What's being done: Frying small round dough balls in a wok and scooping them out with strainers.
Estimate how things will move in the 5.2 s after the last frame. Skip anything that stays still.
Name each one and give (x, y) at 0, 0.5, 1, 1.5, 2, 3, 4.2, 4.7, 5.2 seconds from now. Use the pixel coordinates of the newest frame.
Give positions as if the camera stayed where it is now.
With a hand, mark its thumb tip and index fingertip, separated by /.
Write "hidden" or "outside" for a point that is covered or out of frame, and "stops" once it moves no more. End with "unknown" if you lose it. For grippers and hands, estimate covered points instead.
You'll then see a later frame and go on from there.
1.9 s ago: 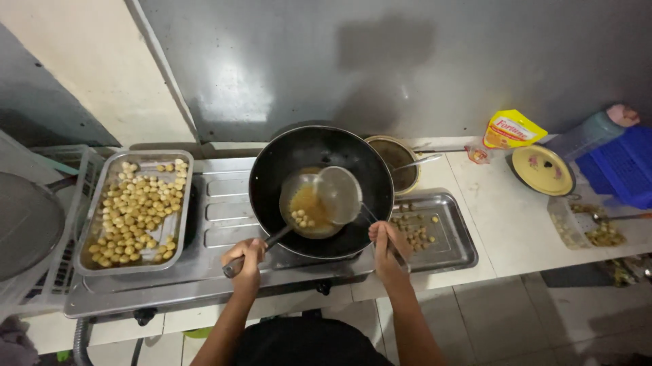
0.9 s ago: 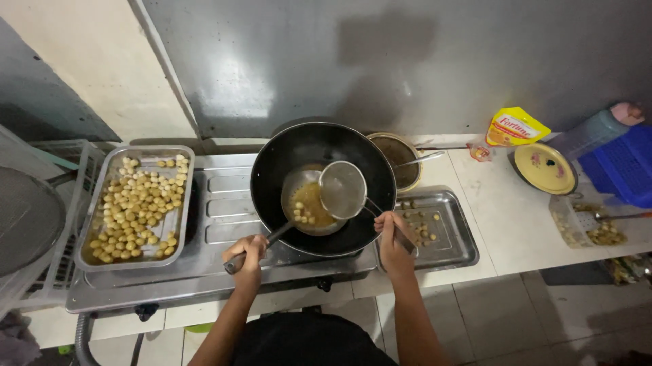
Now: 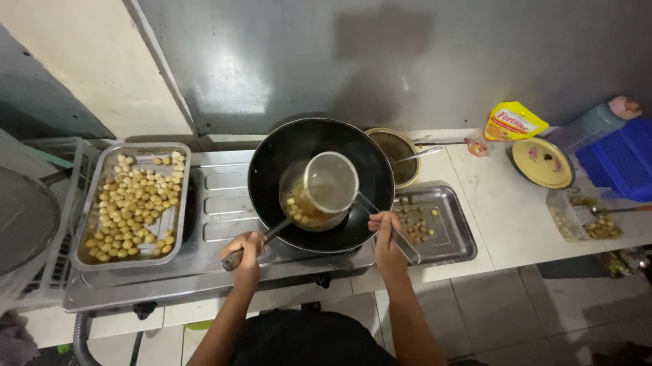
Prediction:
small wire mesh strainer: (332, 183) (335, 186) (330, 181) (331, 190) (331, 185) (337, 180) (324, 194) (337, 185) (329, 189)

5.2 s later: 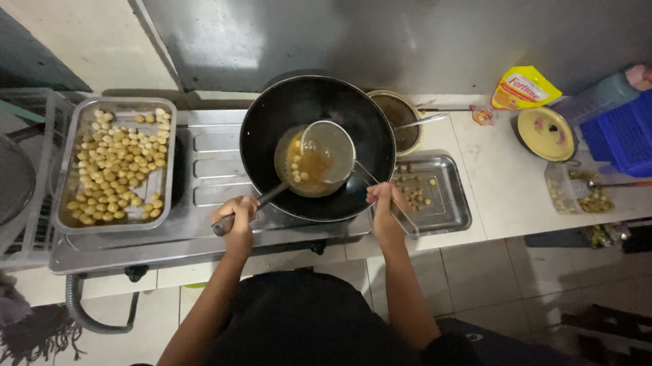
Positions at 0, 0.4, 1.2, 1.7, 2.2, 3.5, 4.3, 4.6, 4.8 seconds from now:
small wire mesh strainer: (329, 153) (330, 144) (349, 145) (329, 149) (336, 149) (337, 153) (334, 143) (338, 140) (325, 155)

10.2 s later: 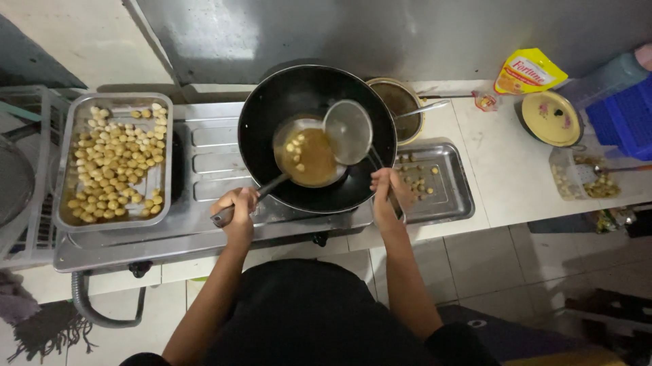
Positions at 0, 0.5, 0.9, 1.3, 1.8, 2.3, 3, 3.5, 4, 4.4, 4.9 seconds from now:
small wire mesh strainer: (348, 132) (337, 133) (345, 135) (326, 146) (344, 128) (331, 143) (339, 133) (333, 140) (347, 132) (337, 139) (341, 129)

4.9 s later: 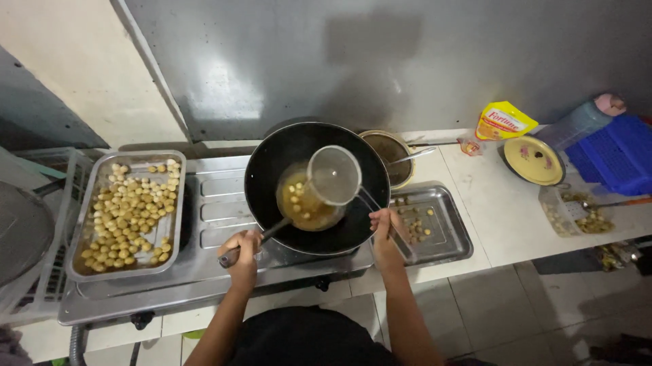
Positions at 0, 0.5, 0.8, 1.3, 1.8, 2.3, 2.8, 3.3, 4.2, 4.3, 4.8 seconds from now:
small wire mesh strainer: (335, 176) (326, 189) (332, 185) (336, 174) (324, 187) (340, 178) (331, 176) (326, 187) (341, 169) (338, 171) (314, 175)
left hand: (249, 232)/(249, 253) (249, 232)/(249, 253) (250, 233)/(248, 254) (247, 233)/(247, 254) (249, 232)/(248, 253) (247, 234)/(248, 254) (246, 235)/(247, 255) (247, 235)/(247, 255) (248, 234)/(248, 254) (248, 234)/(248, 254) (241, 206)/(242, 225)
right hand: (384, 212)/(373, 218) (378, 215)/(368, 221) (380, 213)/(370, 216) (380, 214)/(369, 216) (378, 214)/(369, 217) (379, 211)/(369, 214) (380, 210)/(369, 213) (378, 211)/(367, 214) (396, 196)/(385, 196) (394, 184)/(384, 185) (382, 162)/(373, 165)

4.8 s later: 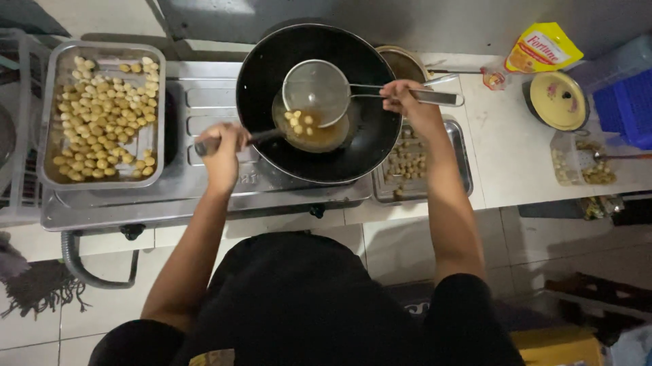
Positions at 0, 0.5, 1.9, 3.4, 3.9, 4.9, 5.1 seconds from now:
small wire mesh strainer: (318, 94) (322, 112) (312, 126) (317, 130) (311, 121) (311, 136) (313, 128)
large metal skimmer with dark handle: (285, 132) (282, 121) (289, 149) (280, 145) stops
small batch of dough balls: (300, 122) (295, 122) (301, 125) (317, 115) (310, 110) (311, 119) (311, 117)
left hand: (232, 124)/(233, 146) (256, 83)/(250, 108) (310, 173)/(294, 180) (249, 161)/(235, 182) (242, 162)/(234, 184) stops
right hand: (401, 84)/(389, 88) (394, 152)/(383, 151) (374, 180)/(369, 175) (337, 169)/(336, 176) (324, 183)/(332, 186) (322, 210)/(324, 221) (314, 212)/(323, 212)

